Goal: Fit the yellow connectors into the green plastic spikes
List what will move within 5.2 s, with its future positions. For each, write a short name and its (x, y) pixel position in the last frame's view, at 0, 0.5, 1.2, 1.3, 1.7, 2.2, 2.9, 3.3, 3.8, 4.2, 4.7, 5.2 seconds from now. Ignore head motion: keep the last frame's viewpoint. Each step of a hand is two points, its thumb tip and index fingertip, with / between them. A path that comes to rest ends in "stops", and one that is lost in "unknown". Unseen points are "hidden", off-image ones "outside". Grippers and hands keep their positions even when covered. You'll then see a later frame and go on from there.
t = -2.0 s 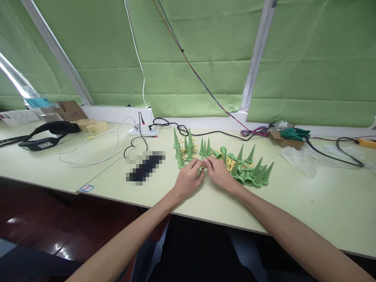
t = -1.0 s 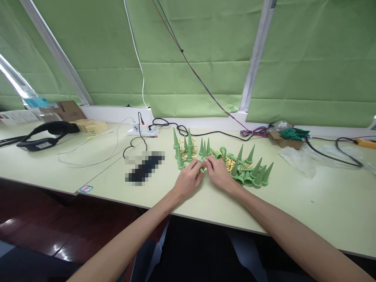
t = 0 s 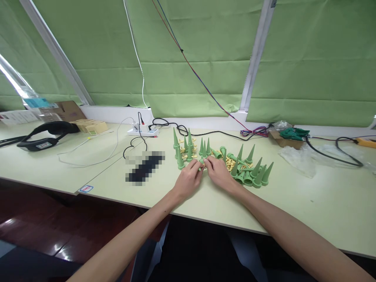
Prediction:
left hand: (201, 168)/(204, 170) (202, 168)/(204, 170) (200, 169)/(204, 171) (201, 168)/(204, 170) (198, 163)/(199, 162) (188, 157)/(188, 160) (189, 159)/(190, 158) (189, 160)/(189, 153) (191, 160)/(192, 157) (195, 167)/(199, 165) stops
right hand: (205, 159)/(207, 168) (205, 160)/(207, 170) (205, 160)/(207, 169) (205, 160)/(207, 169) (206, 158)/(206, 165) (206, 161)/(205, 165) (205, 161)/(205, 166) (205, 162)/(204, 166) (205, 163)/(205, 166) (206, 166)/(205, 167) (209, 171)/(206, 165) (217, 156)/(213, 153)

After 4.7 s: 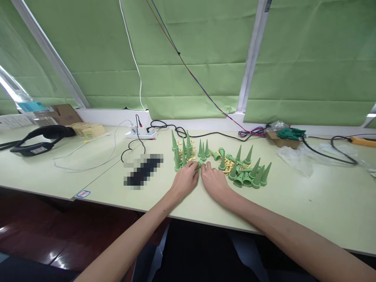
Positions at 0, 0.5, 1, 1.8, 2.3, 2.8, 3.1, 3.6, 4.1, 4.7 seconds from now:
green plastic spike: (199, 165) (200, 165) (200, 166) (207, 173) (206, 171) (199, 168) (200, 168) (200, 167) (199, 166) (198, 160)
green plastic spike: (223, 162) (222, 163) (222, 163) (200, 157) (200, 155) (200, 151) stops
left hand: (196, 171)/(200, 168) (196, 171)/(199, 168) (197, 171)/(199, 168) (206, 176)/(206, 176) (204, 172)/(204, 169) (200, 167)/(197, 157) (201, 168)/(200, 161) (201, 169)/(201, 165) stops
right hand: (209, 172)/(205, 167) (216, 157)/(212, 154) (226, 154)/(225, 156) (203, 149)/(204, 150) (202, 144)/(204, 145) (217, 157)/(213, 160) (219, 156)/(215, 157) (227, 172)/(219, 168) (216, 165)/(212, 168) (208, 164)/(203, 164)

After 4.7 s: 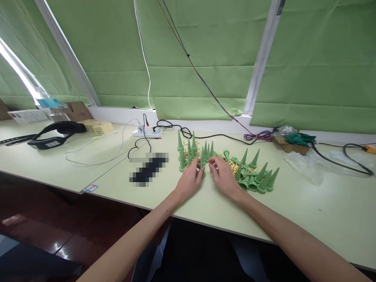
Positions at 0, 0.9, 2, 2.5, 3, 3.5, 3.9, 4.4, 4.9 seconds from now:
right hand: (213, 165)/(208, 165) (209, 169)/(205, 170) (208, 170)/(206, 167) (208, 170)/(206, 168) (208, 170)/(206, 169) (207, 170)/(206, 171) (207, 170)/(205, 171) (208, 169)/(207, 173) (206, 167)/(207, 173)

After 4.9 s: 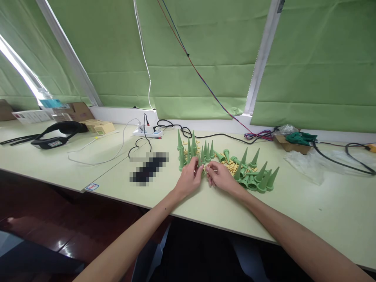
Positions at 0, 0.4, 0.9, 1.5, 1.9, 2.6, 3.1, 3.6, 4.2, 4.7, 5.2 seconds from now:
green plastic spike: (203, 163) (203, 163) (202, 163) (203, 163) (205, 165) (208, 167) (210, 170) (208, 161) (209, 167) (208, 164) (207, 162)
left hand: (203, 166)/(201, 167) (205, 168)/(204, 169) (203, 166)/(201, 167) (206, 168)/(205, 168) (201, 164)/(205, 164) (204, 164)/(203, 176) (210, 170)/(205, 173) (202, 163)/(206, 175) (205, 165)/(204, 179) (211, 173)/(209, 172) (203, 163)/(203, 176)
right hand: (205, 167)/(206, 172) (205, 167)/(211, 174) (206, 164)/(208, 176) (208, 165)/(214, 177) (209, 160)/(213, 173) (211, 159)/(214, 170) (210, 158)/(217, 172) (214, 155)/(216, 167) (211, 159)/(214, 170) (210, 160)/(219, 173) unknown

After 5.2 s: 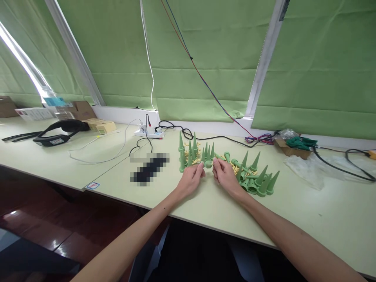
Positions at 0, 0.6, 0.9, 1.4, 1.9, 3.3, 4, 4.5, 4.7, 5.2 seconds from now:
green plastic spike: (208, 164) (209, 172) (209, 171) (208, 163) (207, 168) (208, 165) (208, 171) (209, 169) (207, 165) (205, 167)
left hand: (203, 165)/(204, 178) (209, 169)/(204, 178) (210, 172)/(205, 176) (208, 170)/(206, 165) (202, 164)/(206, 181) (202, 165)/(200, 181) (207, 168)/(204, 177) (209, 173)/(208, 165) (208, 172)/(205, 162) (201, 163)/(204, 181)

